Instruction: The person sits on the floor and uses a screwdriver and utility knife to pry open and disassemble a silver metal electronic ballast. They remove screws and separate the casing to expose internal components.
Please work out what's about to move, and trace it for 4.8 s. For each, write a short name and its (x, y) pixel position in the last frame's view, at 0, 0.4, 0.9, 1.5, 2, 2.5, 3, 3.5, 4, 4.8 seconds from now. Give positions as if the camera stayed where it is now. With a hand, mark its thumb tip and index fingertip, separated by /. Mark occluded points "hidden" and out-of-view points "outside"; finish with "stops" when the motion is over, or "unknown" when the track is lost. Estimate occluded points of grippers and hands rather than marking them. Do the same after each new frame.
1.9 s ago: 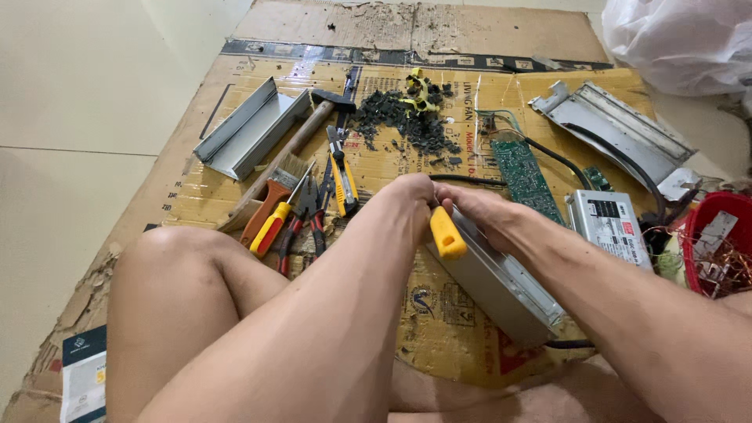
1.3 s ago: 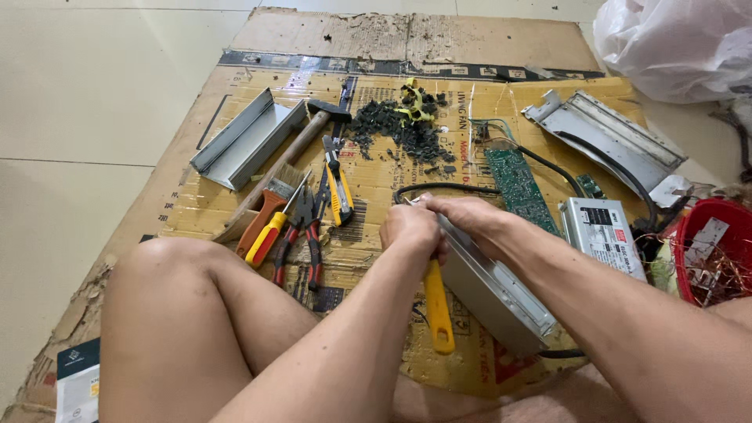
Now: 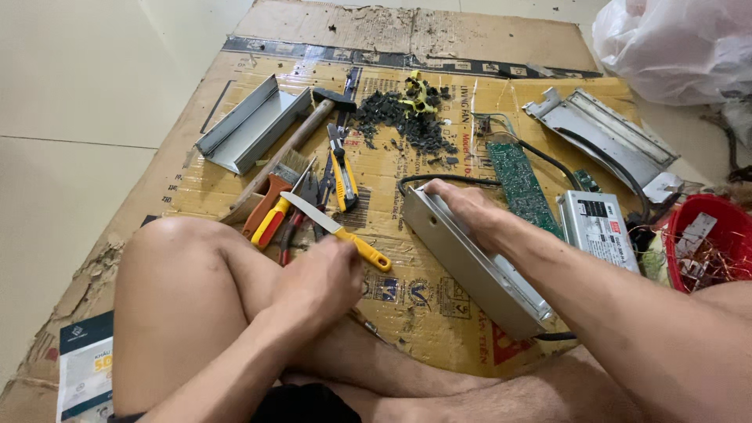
silver metal ballast with black cables: (476, 264) (474, 264) (465, 267) (466, 271) (467, 270) (447, 283) (435, 277) (441, 281) (437, 274) (479, 262)
screwdriver with amber wooden handle: (360, 320) (366, 320) (375, 214) (399, 224) (398, 221) (389, 222) (382, 222) (385, 222) (386, 223) (382, 247)
left hand: (361, 265)/(357, 273) (372, 307)/(356, 295) (381, 215)/(372, 230) (392, 217)/(401, 218) (392, 220)/(398, 220) (401, 225)/(393, 239) (376, 218)/(389, 228) (393, 247)/(382, 252) (387, 224)/(396, 223) (393, 244)/(391, 265)
right hand: (404, 192)/(422, 211) (428, 176)/(440, 205) (424, 227)/(435, 209) (421, 245)/(432, 212) (415, 253)/(427, 211) (413, 205)/(433, 230) (397, 252)/(424, 205) (396, 246)/(427, 203) (399, 246)/(425, 203) (429, 241)/(445, 217)

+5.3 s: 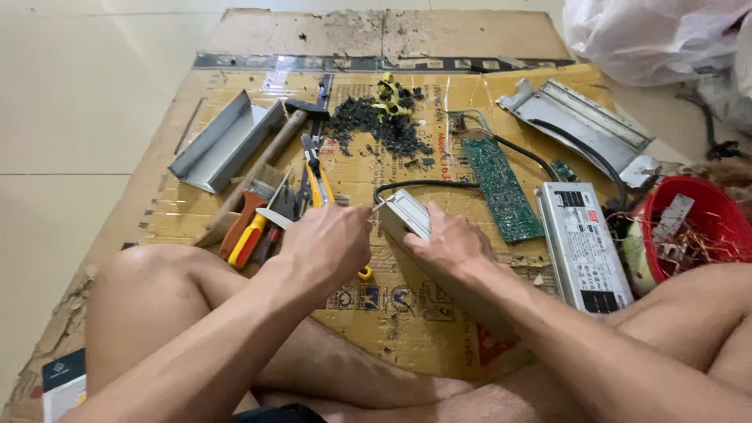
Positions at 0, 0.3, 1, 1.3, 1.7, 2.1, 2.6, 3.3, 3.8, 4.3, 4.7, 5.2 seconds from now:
silver metal ballast with black cables: (449, 266) (445, 267) (448, 267) (447, 265) (448, 265) (443, 266) (450, 264) (435, 259) (438, 262) (441, 259) (442, 260) (446, 265)
screwdriver with amber wooden handle: (362, 215) (363, 214) (375, 210) (380, 210) (384, 210) (375, 216) (368, 258) (351, 297) stops
pliers with red and black handles: (278, 233) (278, 233) (278, 233) (278, 233) (278, 233) (278, 233) (278, 233) (278, 233) (265, 223) (265, 222) (280, 162) (332, 170)
left hand: (357, 236)/(360, 232) (357, 233)/(362, 231) (374, 228)/(365, 244) (391, 231)/(377, 242) (402, 226)/(389, 253) (384, 224)/(380, 254) (376, 260)/(368, 269) (275, 235)/(252, 207) (296, 244)/(281, 245) (291, 223)/(275, 228) (274, 193)/(256, 187) (309, 197)/(298, 179)
right hand: (402, 244)/(426, 220) (398, 241)/(422, 215) (403, 236)/(425, 218) (399, 236)/(426, 222) (405, 239)/(430, 224) (401, 236)/(426, 230) (412, 233)/(434, 220) (396, 232)/(393, 184) (399, 232)/(394, 191) (405, 225)/(398, 195) (403, 226)/(409, 182) (405, 229)/(427, 216)

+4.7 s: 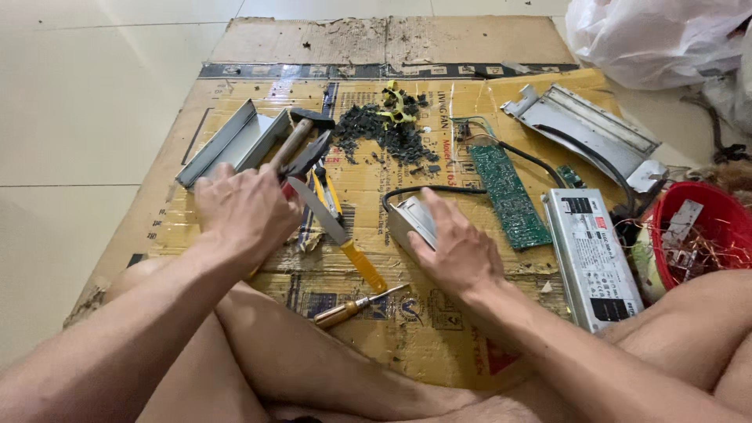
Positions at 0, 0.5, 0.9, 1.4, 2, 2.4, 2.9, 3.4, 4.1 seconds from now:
silver metal ballast with black cables: (449, 270) (453, 274) (453, 276) (449, 275) (451, 277) (447, 275) (462, 272) (464, 274) (448, 231)
screwdriver with amber wooden handle: (357, 305) (357, 305) (357, 305) (357, 305) (357, 305) (357, 305) (357, 305) (389, 301) (343, 257)
pliers with red and black handles: (290, 179) (338, 185) (362, 208) (355, 209) (358, 210) (348, 222) (322, 239) (324, 256) (324, 256)
left hand: (281, 204)/(264, 199) (316, 208)/(305, 190) (338, 217)/(331, 208) (333, 221)/(326, 221) (335, 221)/(332, 220) (349, 243)/(331, 251) (334, 262)/(311, 255) (382, 338)/(381, 302) (330, 267)/(339, 269)
right hand: (410, 236)/(416, 192) (411, 238)/(433, 225) (412, 236)/(432, 224) (411, 237)/(430, 226) (412, 241)/(431, 226) (412, 238)/(432, 223) (414, 231)/(428, 225) (470, 232)/(398, 216) (466, 203)/(423, 177)

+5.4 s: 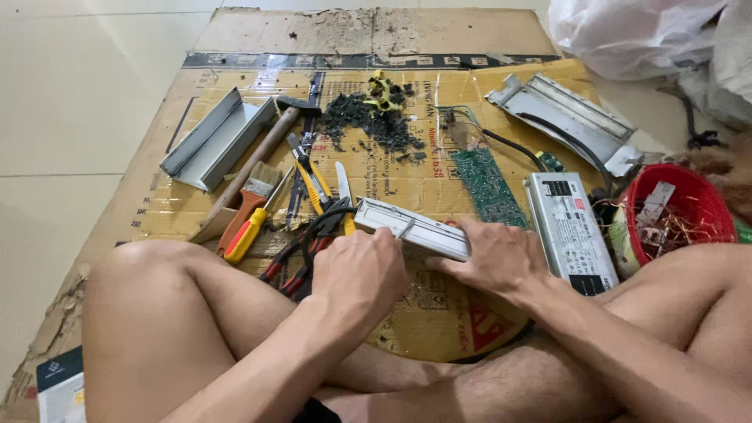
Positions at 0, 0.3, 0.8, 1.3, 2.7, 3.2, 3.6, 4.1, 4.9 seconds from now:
screwdriver with amber wooden handle: (395, 241) (400, 238) (404, 243) (411, 235) (422, 228) (423, 229) stops
left hand: (394, 244)/(379, 260) (405, 242)/(393, 265) (408, 250)/(399, 286) (409, 233)/(420, 272) (419, 232)/(442, 263) (423, 239)/(432, 268) (423, 241)/(410, 266) (426, 252)/(430, 257) (422, 236)/(413, 267)
right hand: (431, 273)/(455, 240) (423, 261)/(443, 239) (429, 263)/(454, 241) (430, 258)/(452, 239) (436, 258)/(453, 236) (433, 256)/(452, 235) stops

